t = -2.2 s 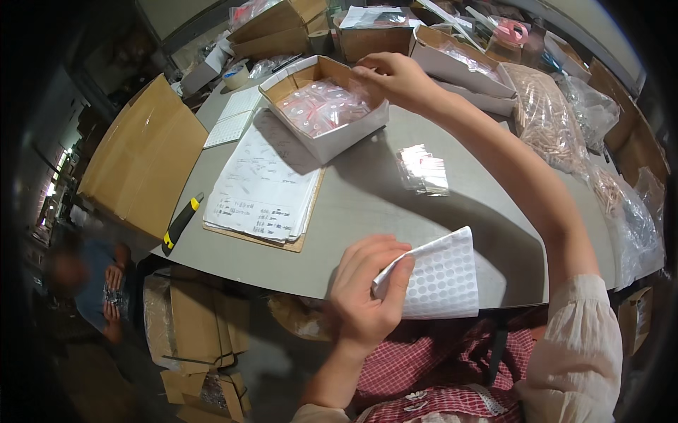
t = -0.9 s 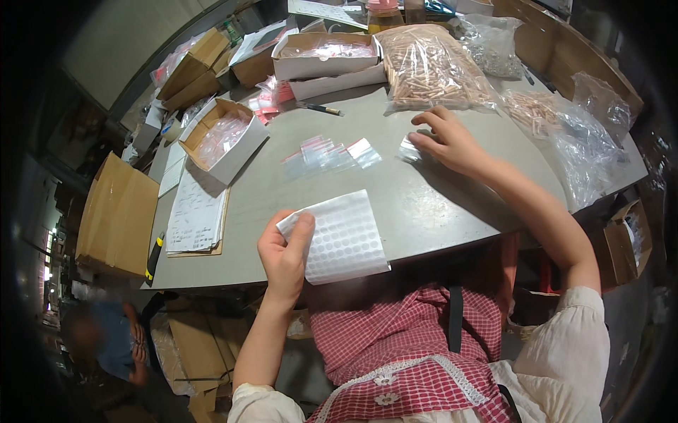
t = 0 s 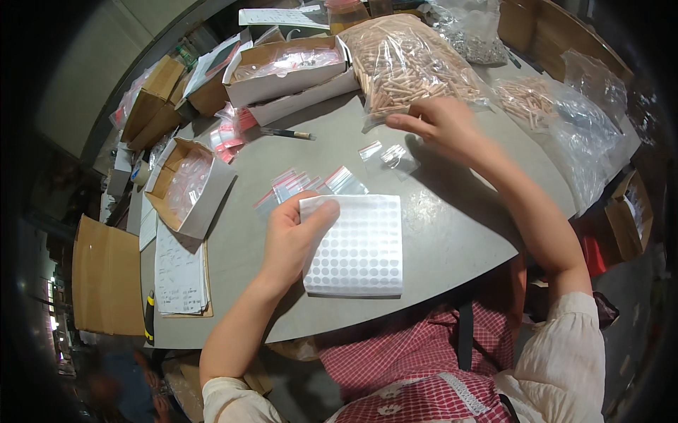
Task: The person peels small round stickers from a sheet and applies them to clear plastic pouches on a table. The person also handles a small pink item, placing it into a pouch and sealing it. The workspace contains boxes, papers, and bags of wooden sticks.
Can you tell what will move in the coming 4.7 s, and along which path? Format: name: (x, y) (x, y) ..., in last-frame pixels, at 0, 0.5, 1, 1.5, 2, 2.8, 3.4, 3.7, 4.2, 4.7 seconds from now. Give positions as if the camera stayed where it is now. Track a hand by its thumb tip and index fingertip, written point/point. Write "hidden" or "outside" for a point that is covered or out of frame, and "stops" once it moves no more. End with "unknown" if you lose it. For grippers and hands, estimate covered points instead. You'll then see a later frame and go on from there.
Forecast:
white sheet of round stickers: (355, 245) (351, 227) (348, 246) (364, 257) (364, 264) (359, 262) (374, 282) (375, 282) (378, 288) (379, 288)
small clear zip pouch: (371, 153) (371, 153) (371, 153) (371, 153) (371, 153) (371, 153) (358, 133) (355, 126) (331, 139) (331, 139)
left hand: (333, 203)/(337, 206) (327, 218)/(325, 199) (317, 214)/(327, 204) (323, 227)/(329, 219) (327, 234)/(329, 226) (324, 223)/(326, 220) (354, 246)/(353, 236) (356, 244)/(357, 237) (363, 250)/(363, 243) (364, 250)/(364, 242)
right hand: (390, 121)/(415, 127) (370, 194)/(369, 185) (374, 207)/(370, 202) (380, 220)/(379, 207) (388, 225)/(389, 206) (393, 194)/(391, 185) (356, 125)/(362, 123) (359, 125)/(365, 114) (351, 184)/(346, 173) (342, 176)/(353, 161)

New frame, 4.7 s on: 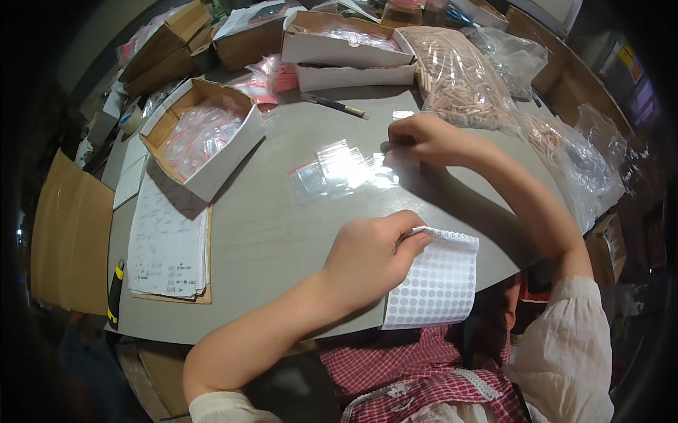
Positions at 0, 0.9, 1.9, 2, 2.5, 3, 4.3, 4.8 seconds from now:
white sheet of round stickers: (434, 279) (432, 278) (436, 275) (435, 276) (434, 272) (432, 260) (421, 241) (432, 268)
small clear zip pouch: (403, 116) (403, 116) (362, 116) (362, 117) (346, 118) (328, 121) stops
left hand: (426, 239)/(420, 232) (419, 241)/(414, 231) (426, 235)/(419, 228) (429, 234)/(422, 227) (432, 229)/(425, 224) (407, 214)/(403, 211) (389, 194)/(393, 193) (413, 221)/(409, 219)
right hand: (390, 162)/(399, 151) (440, 144)/(420, 127) (374, 116)/(375, 109) (368, 103)/(375, 101) (265, 85)/(264, 84) (376, 123)/(367, 119) (413, 155)/(408, 152) (332, 120)/(340, 112)

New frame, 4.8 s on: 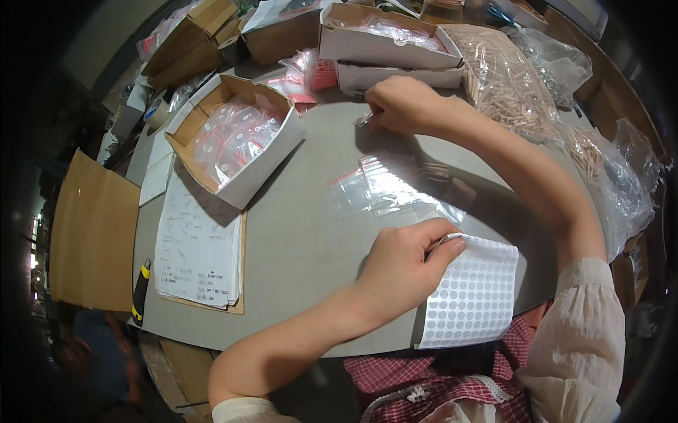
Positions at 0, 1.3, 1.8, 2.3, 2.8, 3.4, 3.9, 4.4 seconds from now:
white sheet of round stickers: (470, 292) (477, 306) (474, 295) (480, 312) (479, 312) (477, 312) stops
small clear zip pouch: hidden (450, 185) (471, 210) (445, 184) (436, 179) (433, 164) (430, 152) (447, 167)
left hand: (457, 243)/(452, 239) (473, 270)/(469, 260) (457, 251)/(460, 236) (472, 275)/(472, 262) (474, 276)/(471, 266) stops
right hand: (373, 123)/(381, 113) (445, 179)/(439, 168) (468, 194)/(465, 175) (446, 179)/(443, 157) (437, 159)/(437, 137) (420, 178)/(409, 156) (425, 152)/(425, 156) (451, 170)/(459, 159)

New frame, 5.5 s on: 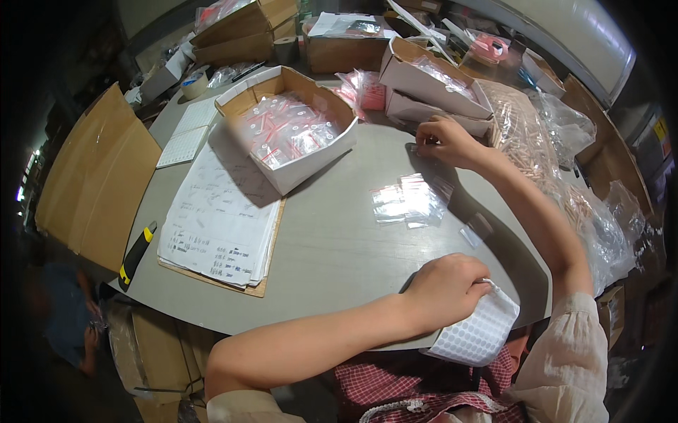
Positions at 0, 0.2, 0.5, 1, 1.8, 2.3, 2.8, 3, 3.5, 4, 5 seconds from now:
small clear zip pouch: (420, 152) (369, 107) hidden hidden hidden hidden hidden hidden hidden hidden hidden
small clear zip pouch: (477, 228) (477, 228) (477, 228) (477, 228) (477, 228) (477, 228) (477, 228) (477, 228) (477, 228) (477, 228) (479, 249)
small clear zip pouch: hidden hidden hidden (495, 227) (504, 213) stops
left hand: (485, 289)/(483, 279) (483, 283)/(479, 273) (486, 278)/(481, 272) (475, 292)/(471, 287) (472, 291)/(466, 287) (474, 288)/(469, 284) (469, 273)/(467, 276) (467, 271)/(464, 277) (475, 279)/(463, 284) (474, 275)/(465, 276) (476, 288)/(469, 298)
right hand: (415, 149)/(416, 138) (375, 113)/(379, 114) (378, 124)/(373, 112) (483, 214)/(487, 212) (483, 219)/(493, 212) (483, 246)/(473, 232) (492, 278)/(495, 265) (495, 282)/(496, 272) (488, 211)/(493, 205) (479, 202)/(483, 194) (491, 259)/(490, 254)

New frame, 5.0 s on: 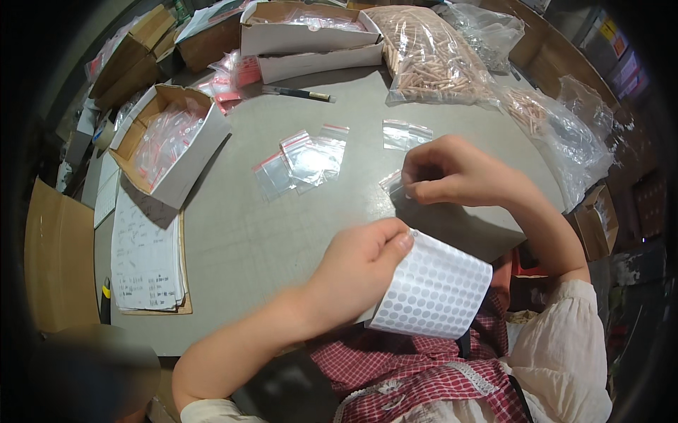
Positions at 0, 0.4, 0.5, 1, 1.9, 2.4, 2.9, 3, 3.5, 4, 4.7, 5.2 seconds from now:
white sheet of round stickers: (432, 286) (428, 275) (423, 269) (430, 258) (431, 255) (424, 267) (420, 275) (418, 283) (414, 293) (415, 292) (417, 285) (407, 245)
small clear zip pouch: (396, 187) (404, 176) (397, 175) (397, 175) (397, 175) (397, 175) (397, 175) (397, 175) (424, 166) (197, 75) hidden hidden
small clear zip pouch: (407, 135) (407, 135) (407, 135) (407, 135) (407, 135) (407, 135) (407, 135) (407, 135) (292, 94) (196, 78) hidden hidden
small clear zip pouch: (332, 144) (332, 144) (332, 144) (332, 144) (332, 144) (375, 126) (377, 131) (377, 123) (298, 93) (211, 73) hidden hidden
small clear zip pouch: hidden hidden hidden hidden hidden hidden hidden hidden hidden hidden (307, 154) (385, 155)
small clear zip pouch: hidden hidden hidden hidden hidden hidden hidden hidden hidden hidden (298, 167) (355, 152)
left hand: (406, 236)/(405, 248) (400, 225)/(396, 231) (393, 219)/(388, 226) (383, 202)/(390, 215) (374, 192)/(380, 204) (387, 203)/(385, 215) (389, 209)/(387, 217) (395, 215)/(392, 222) (398, 223)/(396, 228) (409, 215)/(406, 219) (401, 213)/(398, 213) (357, 177)/(363, 184)
right hand: (418, 195)/(419, 188) (414, 179)/(421, 162) (414, 200)/(418, 180) (403, 200)/(405, 188) (375, 155)/(375, 144) (384, 114)/(382, 108) (390, 122)/(381, 106) (388, 133)/(370, 106) (439, 171)/(420, 171) (214, 61)/(195, 52) (345, 185)/(312, 144) (434, 196)/(423, 185)

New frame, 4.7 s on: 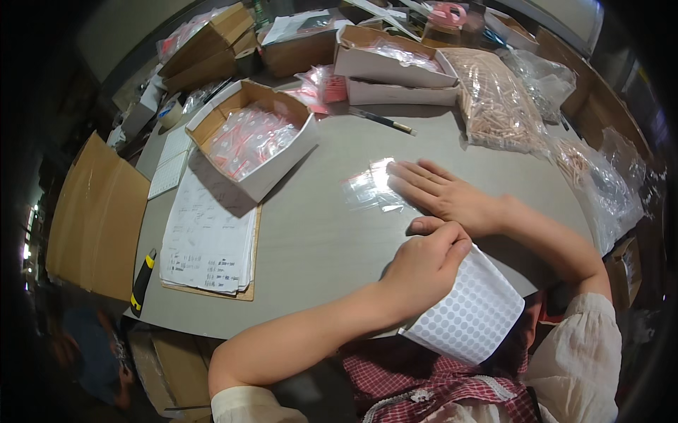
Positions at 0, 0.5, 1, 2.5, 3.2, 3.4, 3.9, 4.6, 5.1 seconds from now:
white sheet of round stickers: (468, 306) (465, 270) (469, 276) (465, 278) (466, 263) (461, 253) (454, 261) (449, 273) (463, 295)
small clear zip pouch: (388, 178) (455, 191) (455, 191) (473, 180) (299, 92) hidden hidden hidden hidden
small clear zip pouch: (379, 188) (430, 184) stops
left hand: (466, 242)/(462, 242) (435, 206)/(437, 213) (452, 241)/(447, 223) (454, 245)/(444, 231) (451, 228)/(440, 211) (441, 219)/(435, 198) (447, 224)/(443, 210) (434, 227)/(434, 221) (466, 256)/(461, 249)
right hand: (418, 211)/(395, 170) (493, 231)/(484, 221) (500, 245)/(489, 228) (471, 182)/(473, 167) (324, 103)/(315, 88) (445, 167)/(427, 162) (473, 225)/(471, 216) (473, 227)/(474, 216) (440, 183)/(447, 174)

